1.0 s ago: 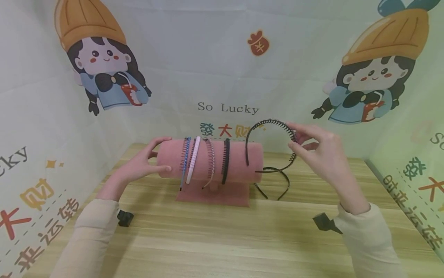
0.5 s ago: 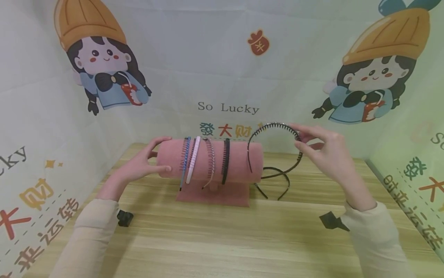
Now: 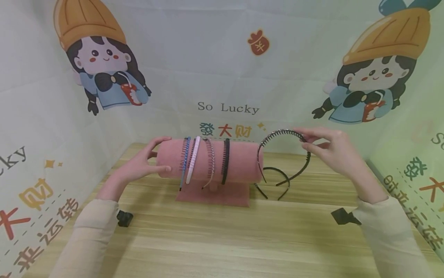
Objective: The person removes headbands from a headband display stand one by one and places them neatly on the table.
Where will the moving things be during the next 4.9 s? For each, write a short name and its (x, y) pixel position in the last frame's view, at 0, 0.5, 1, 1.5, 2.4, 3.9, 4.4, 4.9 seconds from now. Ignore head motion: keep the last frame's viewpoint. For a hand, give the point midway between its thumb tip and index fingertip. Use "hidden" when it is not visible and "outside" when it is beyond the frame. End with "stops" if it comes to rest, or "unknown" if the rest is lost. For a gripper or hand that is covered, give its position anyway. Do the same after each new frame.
thin black toothed headband: (284, 156) (297, 160) (306, 161) (310, 164) (317, 174) (311, 184) stops
right hand: (287, 137) (295, 140) (302, 142) (305, 144) (308, 153) (301, 166) stops

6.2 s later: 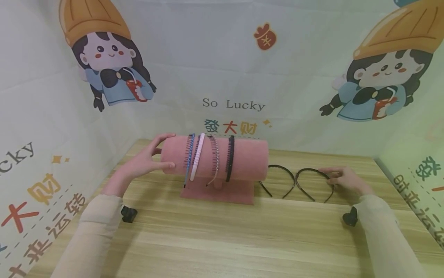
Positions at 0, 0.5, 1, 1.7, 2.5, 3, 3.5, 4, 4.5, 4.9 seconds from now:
right hand: (309, 173) (309, 173) (309, 172) (312, 167) (309, 142) (291, 127) (261, 121) (241, 121) (229, 122) (224, 130)

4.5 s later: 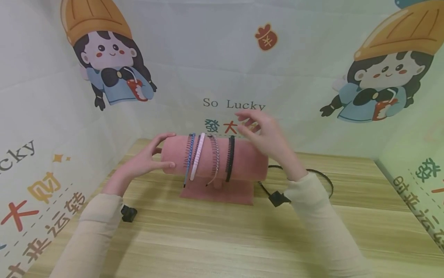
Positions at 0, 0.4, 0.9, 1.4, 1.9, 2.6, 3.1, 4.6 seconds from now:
right hand: (229, 122) (224, 131) (222, 138) (221, 147) (220, 152) (220, 153) (220, 152) (229, 146)

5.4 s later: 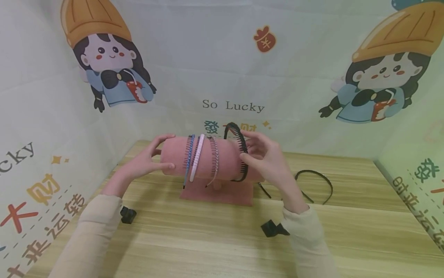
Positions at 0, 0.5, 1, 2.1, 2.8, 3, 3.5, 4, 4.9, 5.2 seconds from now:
wide black toothed headband: (237, 151) (241, 150) (244, 148) (248, 146) (249, 144) (249, 143) (250, 142) (252, 141) (273, 147) (283, 150)
right hand: (235, 144) (238, 142) (243, 140) (249, 137) (252, 135) (252, 134) (251, 134) (256, 133) (276, 131) (285, 131)

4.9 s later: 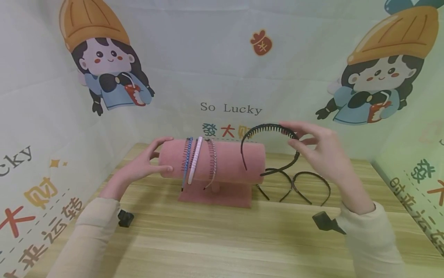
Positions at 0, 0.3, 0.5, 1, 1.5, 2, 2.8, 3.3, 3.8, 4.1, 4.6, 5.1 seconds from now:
wide black toothed headband: (270, 148) (280, 151) (290, 157) (310, 162) (328, 164) (341, 166) (357, 181) (360, 190) (355, 192) (353, 194) stops
right hand: (273, 132) (282, 133) (288, 135) (305, 140) (320, 141) (329, 145) (340, 158) (340, 166) (335, 168) (335, 172) (335, 174) (335, 178)

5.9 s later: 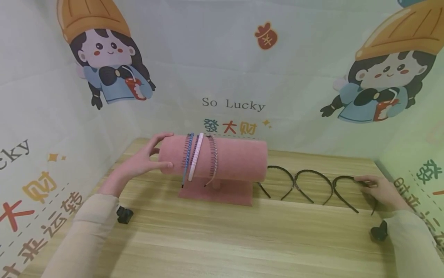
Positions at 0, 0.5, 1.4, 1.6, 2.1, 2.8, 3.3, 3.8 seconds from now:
right hand: (342, 181) (342, 180) (341, 175) (340, 169) (328, 154) (307, 135) (286, 130) (266, 126)

